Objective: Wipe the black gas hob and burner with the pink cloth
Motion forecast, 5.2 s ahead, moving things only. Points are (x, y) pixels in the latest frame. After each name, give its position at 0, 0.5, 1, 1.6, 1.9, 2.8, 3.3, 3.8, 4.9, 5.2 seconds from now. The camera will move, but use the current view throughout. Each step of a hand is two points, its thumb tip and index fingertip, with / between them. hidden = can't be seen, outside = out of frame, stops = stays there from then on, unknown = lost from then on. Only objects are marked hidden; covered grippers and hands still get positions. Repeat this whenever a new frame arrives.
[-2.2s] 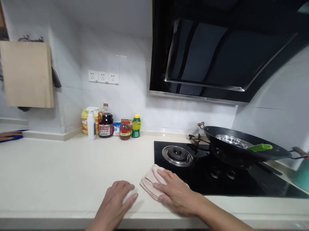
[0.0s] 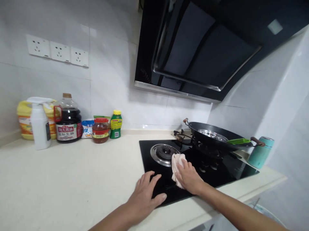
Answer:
pink cloth: (179, 169) (143, 170) (140, 156) (139, 147) (135, 142) (109, 154) (85, 165) (133, 150) (131, 153) (102, 156)
left hand: (164, 196)/(161, 178) (153, 175)/(153, 162) unknown
right hand: (176, 173)/(176, 165) (144, 167)/(141, 160) (181, 186)/(174, 178) (177, 170)/(173, 165) (178, 170)/(173, 165) (179, 171)/(174, 167) (177, 172)/(174, 171) (178, 170)/(174, 167) (178, 173)/(174, 168) (178, 174)/(174, 168)

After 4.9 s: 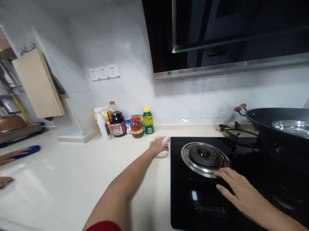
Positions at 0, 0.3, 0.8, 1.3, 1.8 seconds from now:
pink cloth: (161, 148) (137, 148) (101, 166) (156, 178) (140, 168)
left hand: (167, 145)/(164, 140) (141, 145)/(139, 141) (107, 159)/(106, 152) (166, 181)/(167, 163) (147, 167)/(147, 153)

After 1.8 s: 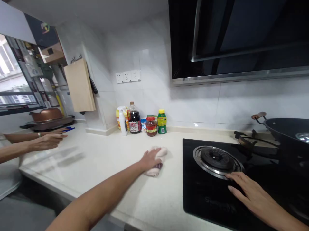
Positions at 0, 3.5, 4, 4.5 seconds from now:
pink cloth: (155, 161) hidden hidden outside
right hand: (230, 188)/(225, 177) outside outside outside

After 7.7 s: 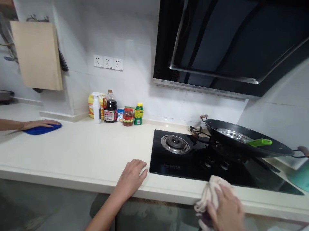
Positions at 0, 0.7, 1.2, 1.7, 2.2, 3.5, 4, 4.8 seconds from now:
pink cloth: (213, 199) (150, 183) (218, 195) (273, 205) (191, 187) (177, 158) (188, 165) (190, 155)
right hand: (211, 201)/(215, 186) (149, 197)/(144, 188) (216, 209)/(215, 193) (273, 212)/(270, 193) (200, 190)/(185, 172) (173, 157)/(172, 147) (186, 164)/(181, 157) (186, 153)/(187, 148)

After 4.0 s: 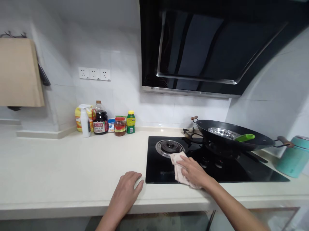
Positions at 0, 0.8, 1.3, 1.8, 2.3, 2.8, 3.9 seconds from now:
pink cloth: (184, 169) (186, 158) (149, 179) (206, 186) (172, 180) (150, 184) (155, 147)
left hand: (141, 181)/(142, 178) (141, 181)/(143, 178) (143, 179)/(142, 174) (143, 181)/(142, 176) (144, 182)/(143, 176) (144, 183)/(143, 169) (164, 144)/(160, 144)
right hand: (183, 169)/(177, 163) (182, 157)/(182, 152) (148, 186)/(144, 173) (210, 189)/(202, 178) (173, 186)/(166, 173) (159, 179)/(154, 168) unknown

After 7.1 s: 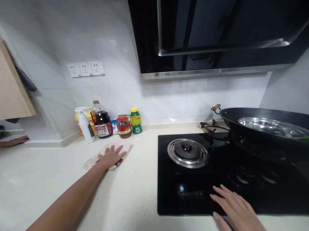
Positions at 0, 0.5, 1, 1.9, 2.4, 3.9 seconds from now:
pink cloth: (109, 158) (147, 148) (133, 207) (127, 153) (91, 172) outside
left hand: (125, 151)/(122, 145) (160, 148)/(156, 141) (151, 213)/(154, 190) (140, 149)/(137, 143) (116, 163)/(111, 156) (116, 230)/(118, 202)
right hand: (213, 216)/(209, 197) (214, 212)/(210, 197) (216, 213)/(210, 196) (216, 209)/(210, 196) (216, 211)/(210, 196) (216, 212)/(210, 195)

